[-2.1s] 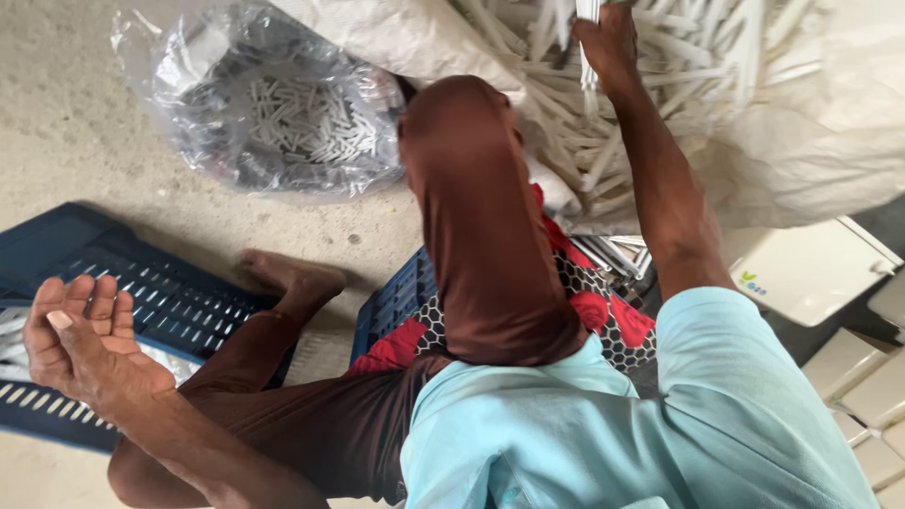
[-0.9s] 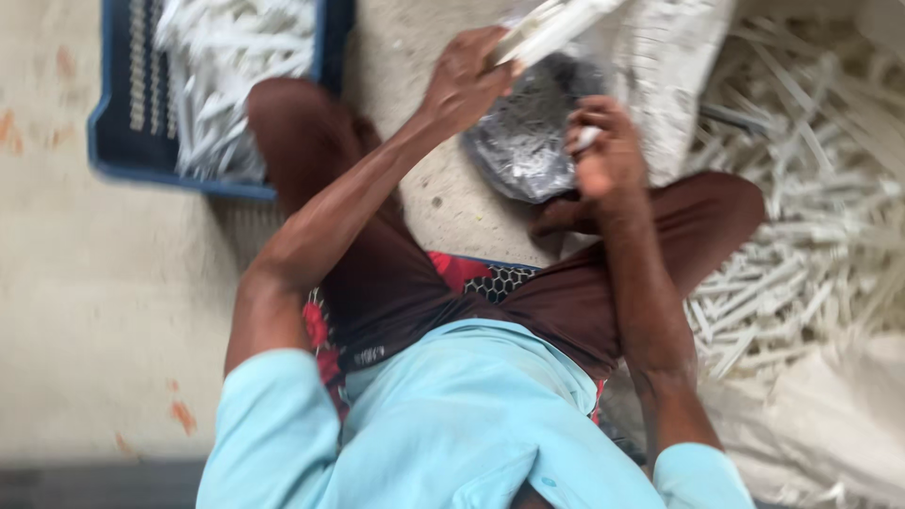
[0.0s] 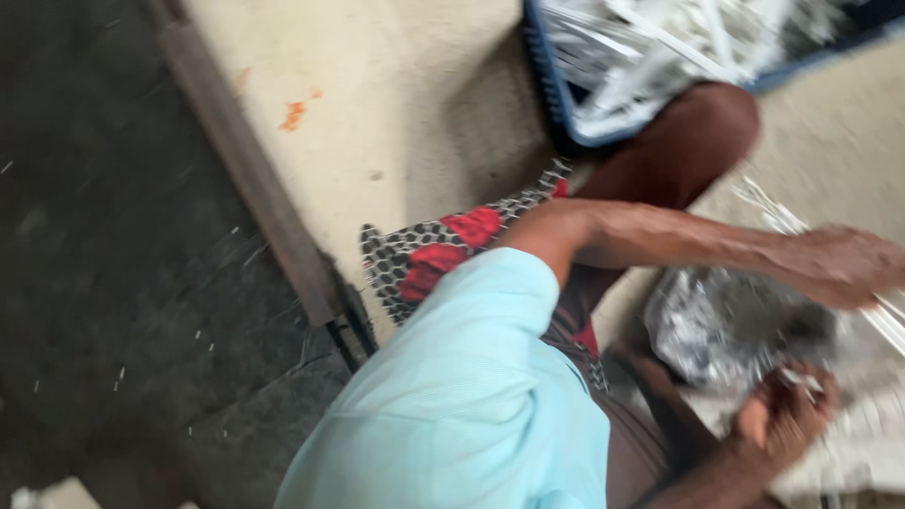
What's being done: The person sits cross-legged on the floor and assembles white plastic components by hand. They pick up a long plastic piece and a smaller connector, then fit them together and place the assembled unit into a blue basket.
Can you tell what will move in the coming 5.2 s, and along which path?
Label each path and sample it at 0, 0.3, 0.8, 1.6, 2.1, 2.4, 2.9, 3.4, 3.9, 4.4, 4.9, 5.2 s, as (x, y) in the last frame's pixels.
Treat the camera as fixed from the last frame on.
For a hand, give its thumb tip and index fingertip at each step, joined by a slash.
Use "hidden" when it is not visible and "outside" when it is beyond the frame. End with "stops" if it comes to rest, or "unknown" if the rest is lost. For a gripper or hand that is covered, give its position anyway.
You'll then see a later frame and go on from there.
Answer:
bunch of long white plastic pieces: hidden hidden hidden (803, 291) (804, 306) (801, 302) (784, 301) (791, 306) (789, 301) (798, 307) (800, 305) (784, 303)
small white plastic connector: (802, 382) (871, 398) (871, 400) (872, 404) (854, 396) (847, 394) (820, 383) hidden hidden hidden hidden hidden
right hand: (804, 385)/(818, 376) (896, 391)/(896, 382) (902, 432)/outside (875, 419)/(881, 419) (857, 404)/(861, 404) (849, 399)/(853, 401) (844, 396)/(805, 394) (849, 408)/(805, 404) (833, 405)/(810, 392) (836, 416)/(804, 403) (834, 416)/(814, 403) (829, 398)/(795, 388)

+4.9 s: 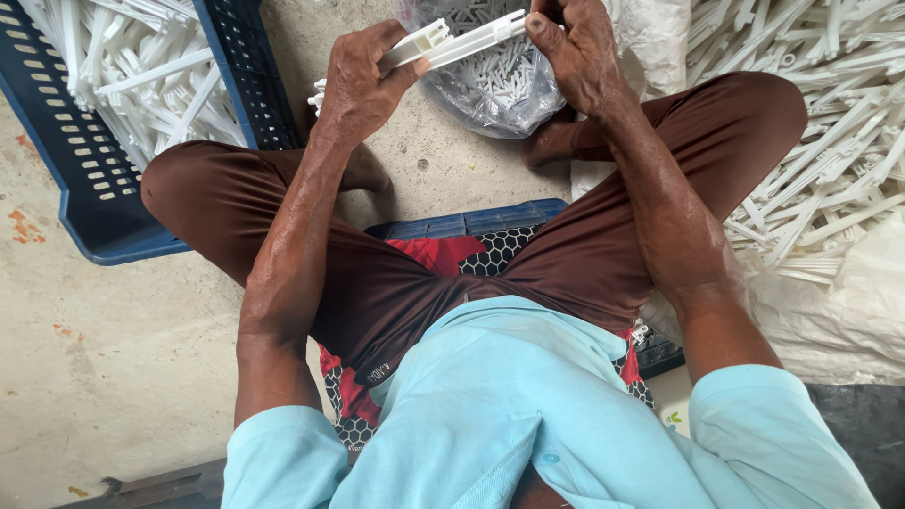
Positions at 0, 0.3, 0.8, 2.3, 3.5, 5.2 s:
left hand: (428, 61)/(419, 45) (428, 65)/(418, 53) (427, 64)/(416, 50) (424, 63)/(414, 38) (423, 60)/(413, 44) (339, 68)/(329, 37)
right hand: (544, 31)/(546, 29) (532, 23)/(535, 39) (530, 27)/(535, 53) (529, 30)/(537, 48) (524, 29)/(528, 25) (521, 2)/(521, 2)

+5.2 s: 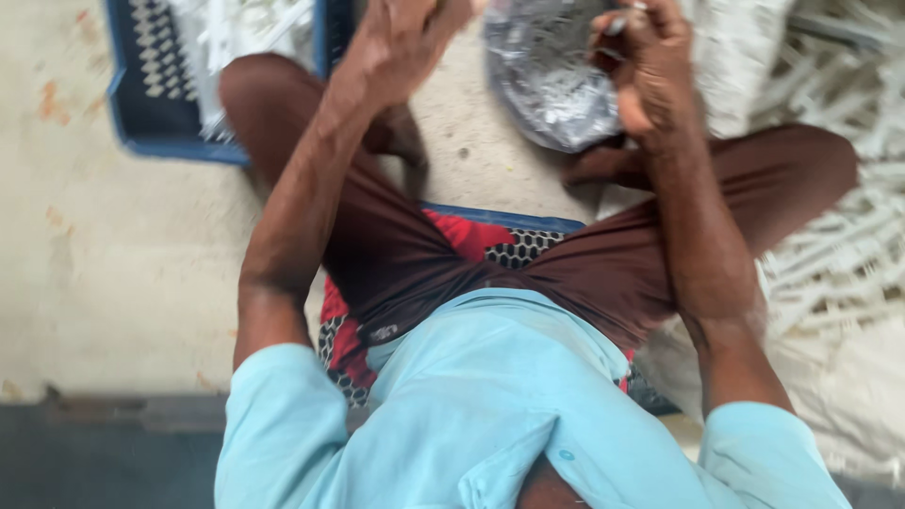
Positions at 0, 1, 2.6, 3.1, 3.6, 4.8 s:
bunch of long white plastic pieces: hidden (499, 56) hidden hidden (452, 27) (492, 57)
left hand: (450, 13)/outside (524, 37)/(516, 58) unknown
right hand: (631, 9)/(630, 10) (617, 37)/(622, 31) unknown

